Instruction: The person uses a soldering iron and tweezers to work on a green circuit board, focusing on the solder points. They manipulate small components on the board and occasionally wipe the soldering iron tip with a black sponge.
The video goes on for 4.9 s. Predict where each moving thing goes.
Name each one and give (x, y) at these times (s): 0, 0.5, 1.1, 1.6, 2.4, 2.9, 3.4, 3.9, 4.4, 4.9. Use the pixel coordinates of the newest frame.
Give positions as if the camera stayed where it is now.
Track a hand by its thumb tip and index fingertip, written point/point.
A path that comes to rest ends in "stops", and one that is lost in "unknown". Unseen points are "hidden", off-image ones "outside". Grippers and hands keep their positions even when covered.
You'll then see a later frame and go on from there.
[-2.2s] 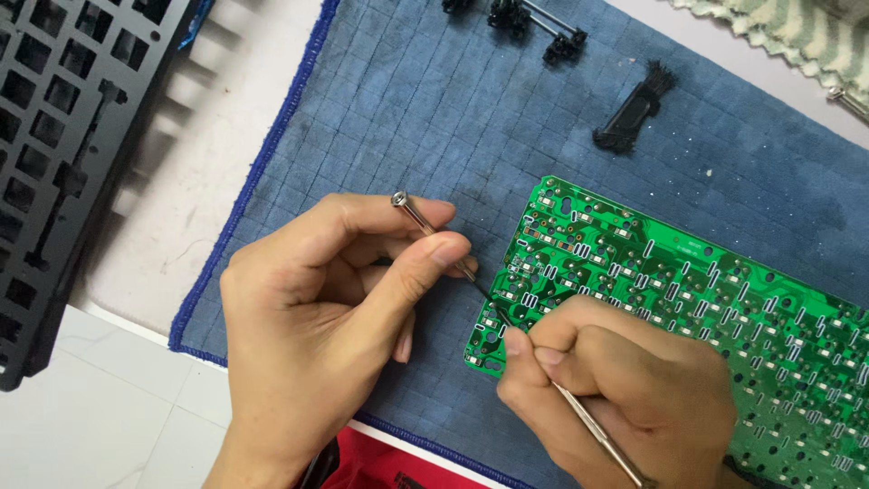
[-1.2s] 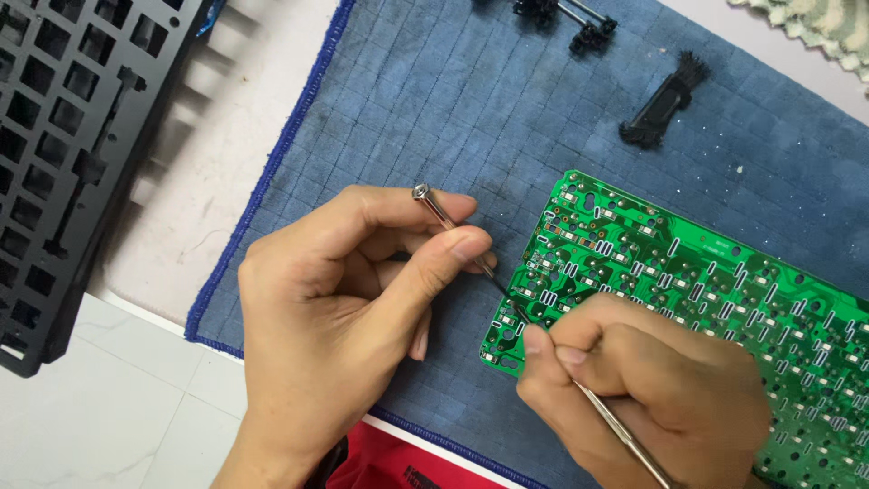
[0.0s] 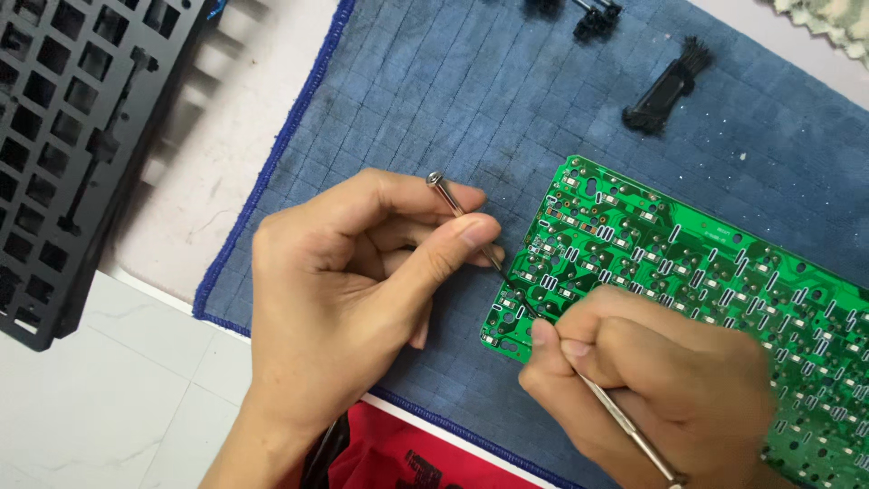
right hand: (526, 329)/(606, 385) (523, 327)/(605, 384) (528, 322)/(588, 373) (526, 326)/(592, 375) (524, 326)/(600, 382) (524, 325)/(605, 381) (522, 327)/(597, 374) (525, 322)/(608, 378) (527, 321)/(602, 381) (530, 320)/(614, 382)

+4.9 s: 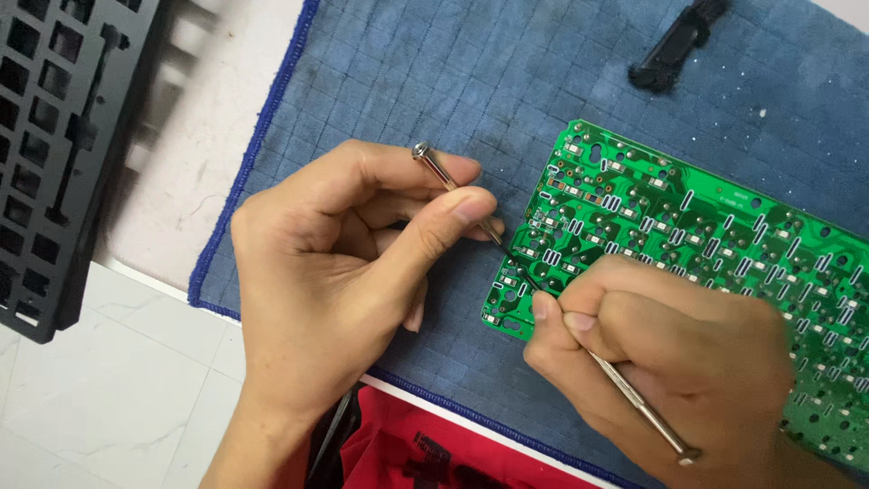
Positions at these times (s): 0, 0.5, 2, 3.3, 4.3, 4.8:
short silver precision screwdriver: (467, 206) (469, 207) (475, 195) (461, 196) (402, 172) (453, 204)
long silver precision screwdriver: (607, 367) (608, 370) outside (745, 407) (644, 311) outside
small black double-ended brush: (675, 45) (675, 45) (765, 67) (602, 318) (516, 244) (487, 140)
left hand: (481, 205)/(454, 199) (481, 210)/(451, 202) (484, 197)/(476, 201) (461, 179)/(439, 185) (388, 139)/(397, 108) (464, 194)/(442, 170)
right hand: (531, 300)/(619, 361) (533, 304)/(618, 359) (779, 76)/outside (643, 383)/(701, 395) (528, 283)/(647, 328) outside/(776, 200)

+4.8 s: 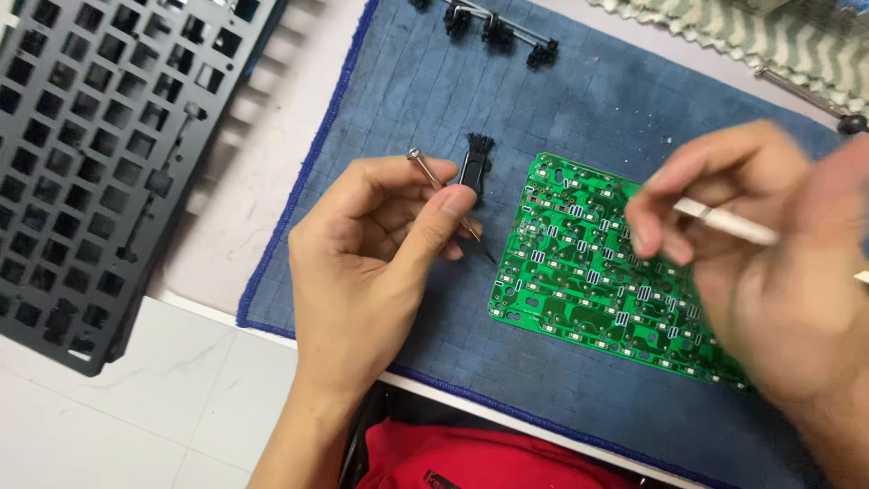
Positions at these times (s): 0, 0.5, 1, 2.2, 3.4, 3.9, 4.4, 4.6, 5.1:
short silver precision screwdriver: (454, 208) (457, 210) (446, 229) (445, 222) (448, 223) (433, 352) (494, 353) stops
long silver precision screwdriver: (740, 227) (625, 317) (573, 335) (560, 336) (567, 331) (683, 174) (568, 183) (558, 199) (548, 205)
left hand: (461, 199)/(444, 185) (466, 206)/(445, 197) (455, 227)/(430, 221) (457, 223)/(427, 227) (458, 224)/(429, 228) (421, 364)/(439, 354) (500, 360)/(497, 344) (498, 361)/(495, 345) (502, 354)/(497, 348)
right hand: (862, 161)/(670, 187) (551, 296)/(591, 298) (511, 298)/(564, 326) (514, 298)/(538, 315) (521, 301)/(537, 305) (614, 193)/(571, 207) (529, 212)/(540, 185) (523, 230)/(533, 206) (508, 235)/(530, 229)

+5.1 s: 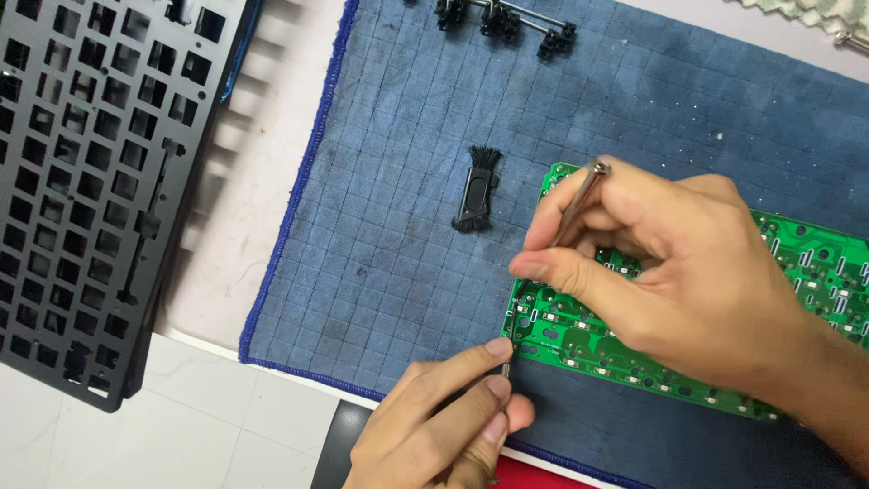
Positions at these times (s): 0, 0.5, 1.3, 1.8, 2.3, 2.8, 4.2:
short silver precision screwdriver: (502, 399) (447, 417) (517, 456) (529, 450) (528, 447) (525, 444) (536, 439)
long silver precision screwdriver: (561, 231) (681, 213) (642, 361) (624, 377) stops
left hand: (513, 397)/(506, 395) (467, 436)/(426, 427) (542, 474)/(523, 435) (553, 469)/(526, 424) (548, 459)/(525, 422) (547, 460)/(525, 426) (557, 456)/(527, 416)
right hand: (516, 265)/(541, 258) (610, 227)/(674, 202) (552, 321)/(606, 350) (534, 327)/(602, 364) (531, 327)/(608, 371) (535, 331)/(601, 360) (526, 331)/(615, 358)

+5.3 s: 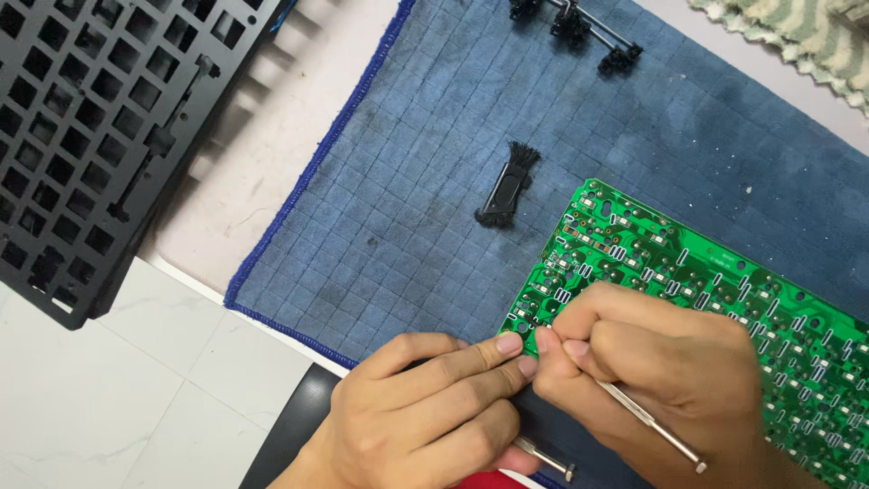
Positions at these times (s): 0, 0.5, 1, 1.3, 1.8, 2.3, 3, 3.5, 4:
short silver precision screwdriver: (513, 437) (513, 436) (508, 437) (429, 355) (462, 249) (501, 180) (464, 245) (617, 327) (507, 260)
long silver precision screwdriver: (621, 397) (623, 395) (670, 374) (754, 349) (786, 384) (758, 342) (745, 362) (735, 352) (773, 379)
left hand: (534, 458)/(508, 417) (534, 459)/(507, 416) (534, 457)/(505, 419) (424, 393)/(469, 348) (466, 228)/(480, 236) (515, 174)/(521, 152) (484, 236)/(488, 228) (680, 352)/(658, 318) (532, 252)/(527, 263)
right hand: (543, 334)/(625, 385) (539, 333)/(620, 382) (585, 316)/(627, 377) (644, 296)/(691, 293) (682, 350)/(716, 356) (669, 315)/(705, 325) (665, 333)/(706, 354) (656, 326)/(679, 321) (678, 338)/(723, 346)

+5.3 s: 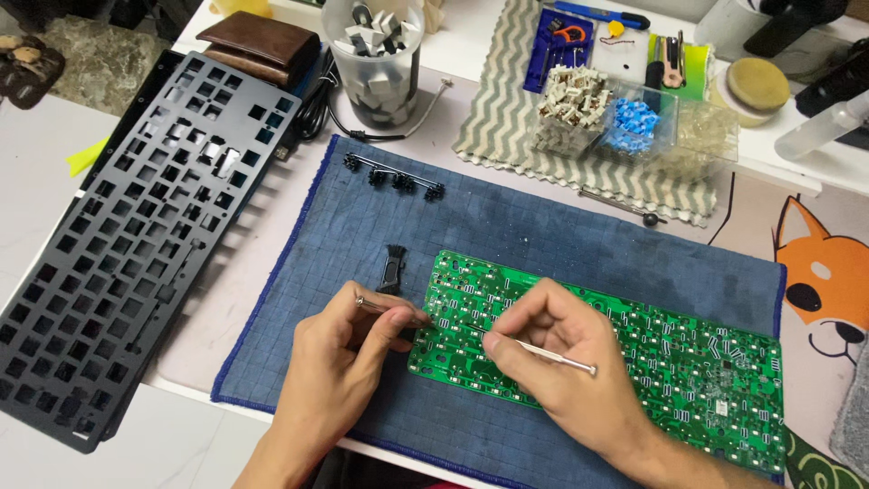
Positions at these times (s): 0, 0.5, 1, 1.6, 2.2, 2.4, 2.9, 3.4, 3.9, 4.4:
long silver precision screwdriver: (538, 350) (513, 345) (514, 355) (495, 370) (499, 369) (493, 371) stops
right hand: (487, 341)/(506, 341) (471, 338)/(486, 336) (469, 341)/(502, 353) (449, 345)/(493, 364) (451, 345)/(488, 368) (447, 345)/(490, 367) (442, 339)/(492, 357) (441, 338)/(492, 363) (443, 337)/(489, 364) (443, 337)/(493, 358)

